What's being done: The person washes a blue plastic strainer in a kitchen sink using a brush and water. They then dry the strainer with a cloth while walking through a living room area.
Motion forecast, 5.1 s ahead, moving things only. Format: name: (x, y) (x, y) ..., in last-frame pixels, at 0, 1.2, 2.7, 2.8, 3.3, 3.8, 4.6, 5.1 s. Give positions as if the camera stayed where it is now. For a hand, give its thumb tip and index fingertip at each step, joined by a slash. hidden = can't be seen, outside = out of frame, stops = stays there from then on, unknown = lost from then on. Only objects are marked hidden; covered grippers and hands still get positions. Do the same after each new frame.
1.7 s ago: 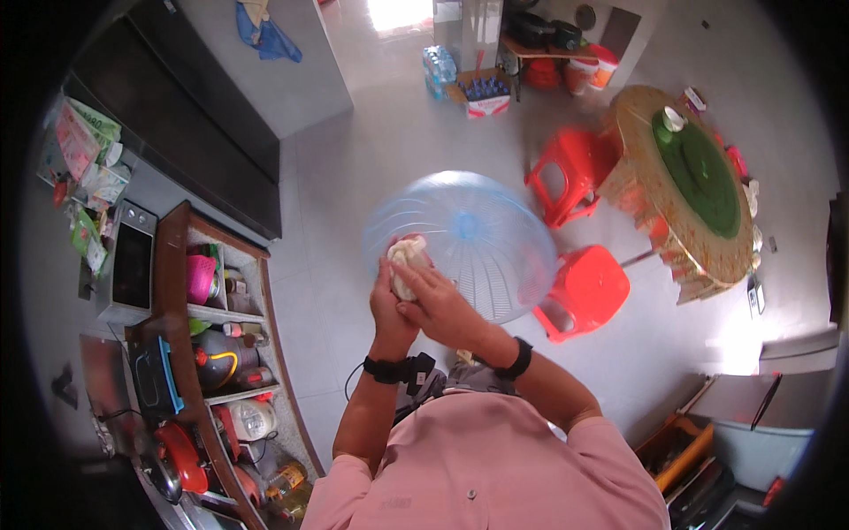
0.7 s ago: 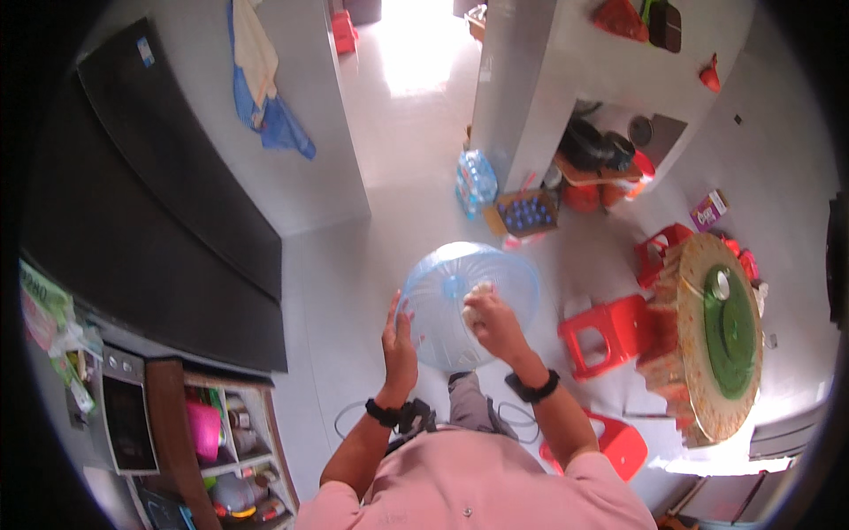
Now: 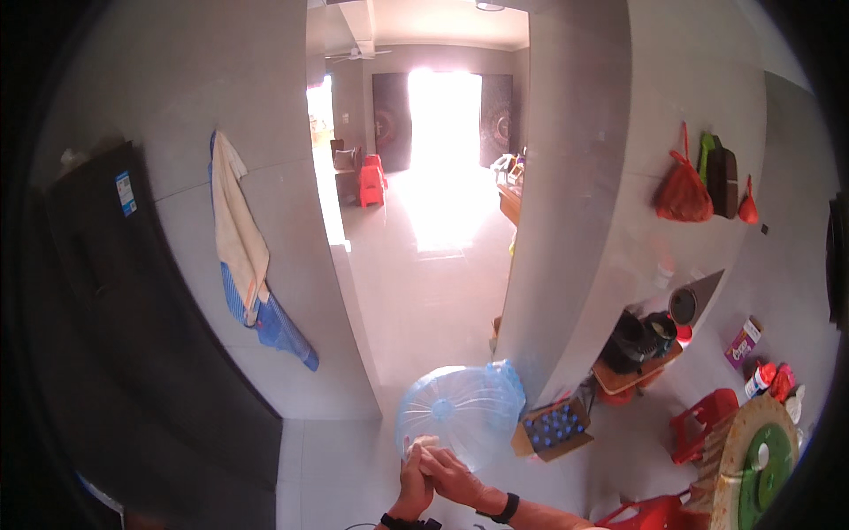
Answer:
blue plastic strainer: (458, 417) (433, 262) (409, 205) (402, 204) (406, 190) (412, 191) (405, 174) (399, 171)
small cream cloth: (423, 449) (414, 260) (397, 210) (389, 200) (395, 190) (408, 189) (398, 176) (389, 171)
left hand: (408, 443)/(428, 436) (401, 268)/(411, 267) (392, 207)/(392, 211) (383, 204)/(387, 210) (390, 193)/(390, 195) (393, 189)/(396, 193) (388, 173)/(392, 177) (385, 172)/(388, 175)
right hand: (424, 474)/(414, 457) (408, 273)/(408, 263) (394, 211)/(394, 209) (385, 204)/(384, 202) (392, 193)/(391, 190) (402, 191)/(403, 188) (397, 178)/(397, 175) (389, 175)/(388, 171)

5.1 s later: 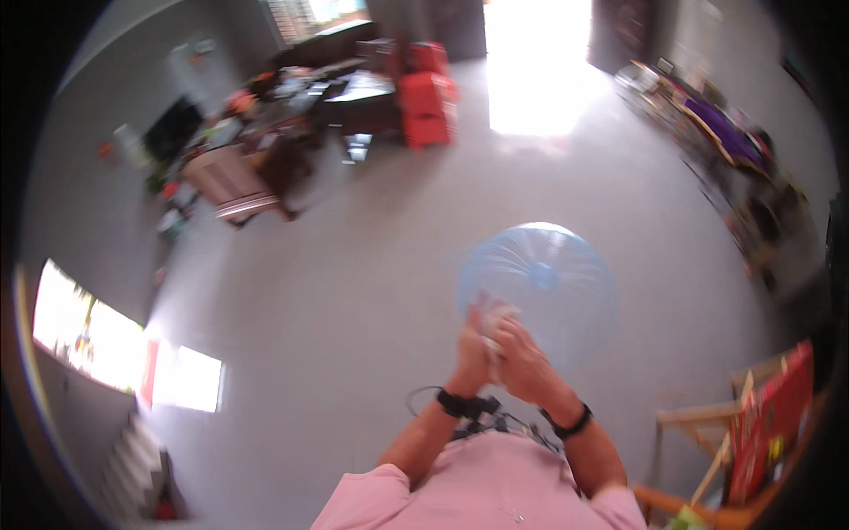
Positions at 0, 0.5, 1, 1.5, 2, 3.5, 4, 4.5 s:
blue plastic strainer: (539, 295) (549, 289) (535, 309) (527, 314) (514, 313) (543, 310) (552, 317) (555, 293)
small cream cloth: (499, 329) (531, 341) (544, 340) (523, 338) (536, 331) (552, 341) stops
left hand: (475, 309)/(488, 290) (497, 321)/(483, 298) (484, 325)/(481, 310) (458, 326)/(473, 314) (449, 322)/(454, 306) (486, 313)/(493, 299) (485, 309)/(493, 292) (490, 303)/(489, 287)
right hand: (498, 356)/(493, 336) (531, 358)/(525, 347) (556, 348)/(556, 339) (508, 354)/(505, 335) (540, 356)/(528, 344) (558, 361)/(553, 344) (554, 357)/(545, 348) (558, 359)/(558, 348)

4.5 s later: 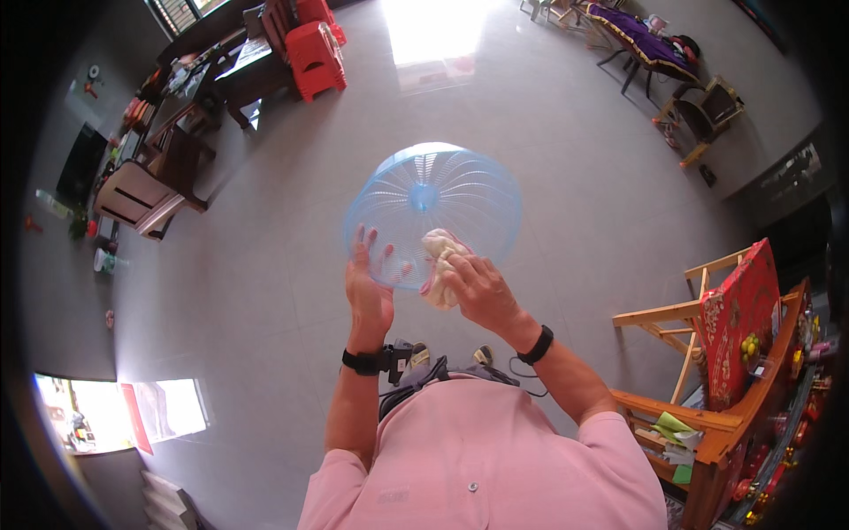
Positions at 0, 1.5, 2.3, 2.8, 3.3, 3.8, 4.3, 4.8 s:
blue plastic strainer: (432, 216) (467, 230) (437, 224) (450, 207) (467, 236) (458, 227) (455, 229) (426, 214)
small cream cloth: (442, 265) (446, 234) (418, 268) (447, 246) (484, 252) (473, 229) (446, 246) (440, 249)
left hand: (360, 244)/(361, 227) (388, 258)/(392, 236) (361, 245)/(370, 230) (377, 231)/(378, 210) (391, 246)/(397, 230) (385, 247)/(391, 229) (376, 243)/(381, 223) (352, 237)/(355, 217)
right hand: (454, 286)/(448, 275) (442, 244)/(446, 216) (417, 286)/(409, 259) (440, 276)/(431, 255) (478, 264)/(476, 253) (470, 250)/(469, 228) (444, 268)/(434, 243) (452, 279)/(452, 262)

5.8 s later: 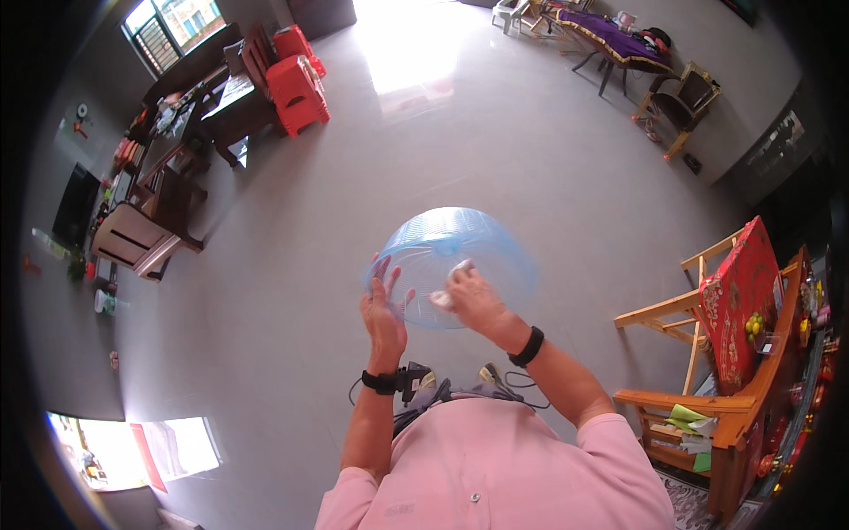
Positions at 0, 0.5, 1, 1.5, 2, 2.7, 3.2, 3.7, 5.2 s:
blue plastic strainer: (450, 268) (436, 267) (451, 258) (454, 268) (451, 258) (435, 267) (451, 270) (427, 278) (461, 279)
small cream cloth: (452, 285) (445, 290) (430, 286) (425, 283) (426, 273) (408, 294) (436, 257) (440, 306) (438, 265)
left hand: (372, 276)/(379, 255) (361, 282)/(364, 264) (383, 277)/(377, 261) (380, 285)/(391, 267) (380, 285)/(389, 268) (361, 289)/(367, 267) (376, 284)/(383, 269) (356, 283)/(366, 266) (388, 282)/(390, 270)
right hand: (450, 298)/(446, 283) (454, 304)/(447, 289) (439, 322)/(427, 295) (431, 306)/(429, 288) (422, 300)/(421, 265) (414, 322)/(403, 310) (443, 280)/(437, 271) (443, 317)/(428, 304) (452, 292)/(440, 275)

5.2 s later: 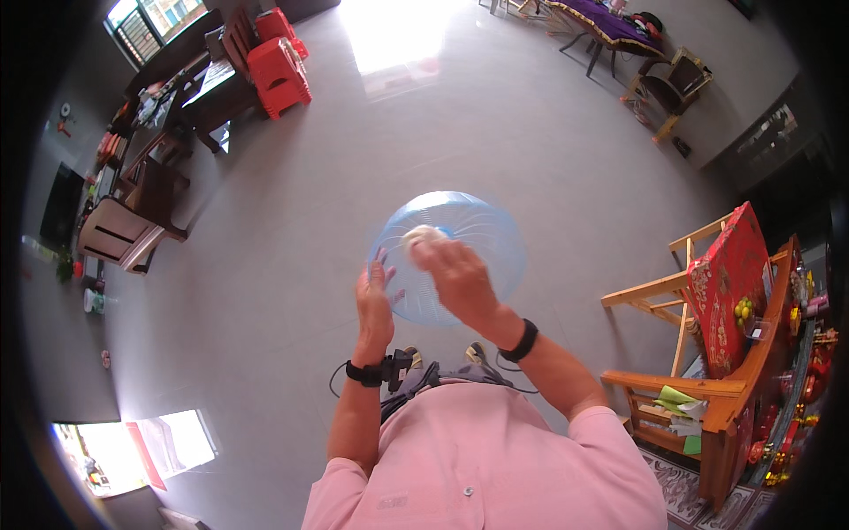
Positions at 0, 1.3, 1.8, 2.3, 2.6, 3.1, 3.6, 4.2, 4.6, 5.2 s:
blue plastic strainer: (446, 257) (431, 228) (427, 233) (414, 239) (423, 253) (426, 256) (402, 237) (405, 228) (447, 242) (399, 246)
small cream cloth: (422, 242) (475, 237) (432, 273) (436, 241) (452, 250) (434, 281) (414, 293) (392, 281) (399, 263) (398, 290)
left hand: (371, 261)/(373, 248) (372, 266)/(358, 243) (359, 268)/(359, 249) (347, 270)/(355, 255) (351, 267)/(358, 252) (353, 265)/(360, 254) (341, 263)/(349, 247) (360, 264)/(372, 244) (369, 267)/(378, 246) (344, 268)/(357, 249)
right hand: (436, 271)/(424, 253) (493, 248)/(494, 226) (417, 290)/(400, 271) (438, 255)/(425, 240) (428, 265)/(426, 253) (432, 288)/(419, 281) (427, 310)/(417, 300) (422, 300)/(408, 289) (407, 284)/(396, 262) (407, 317)/(400, 300)

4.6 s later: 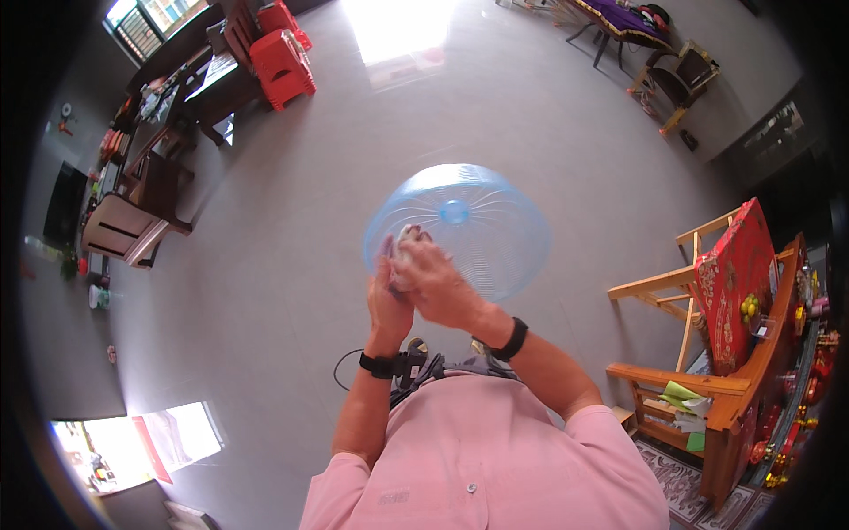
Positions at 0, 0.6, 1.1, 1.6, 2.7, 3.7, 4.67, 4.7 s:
blue plastic strainer: (456, 233) (408, 237) (420, 233) (413, 232) (429, 227) (446, 214) (471, 253) (471, 256)
small cream cloth: (407, 254) (407, 282) (419, 271) (402, 280) (394, 278) (431, 271) (450, 246) (448, 249)
left hand: (377, 258)/(386, 237) (351, 259)/(365, 240) (366, 257)/(371, 240) (364, 260)/(372, 244) (355, 258)/(361, 241) (406, 261)/(391, 240) (410, 263)/(403, 240) (407, 264)/(401, 241)
right hand: (415, 276)/(404, 254) (415, 310)/(408, 292) (430, 294)/(419, 278) (425, 302)/(408, 288) (426, 295)/(411, 283) (441, 294)/(431, 274) (457, 260)/(453, 241) (454, 261)/(450, 243)

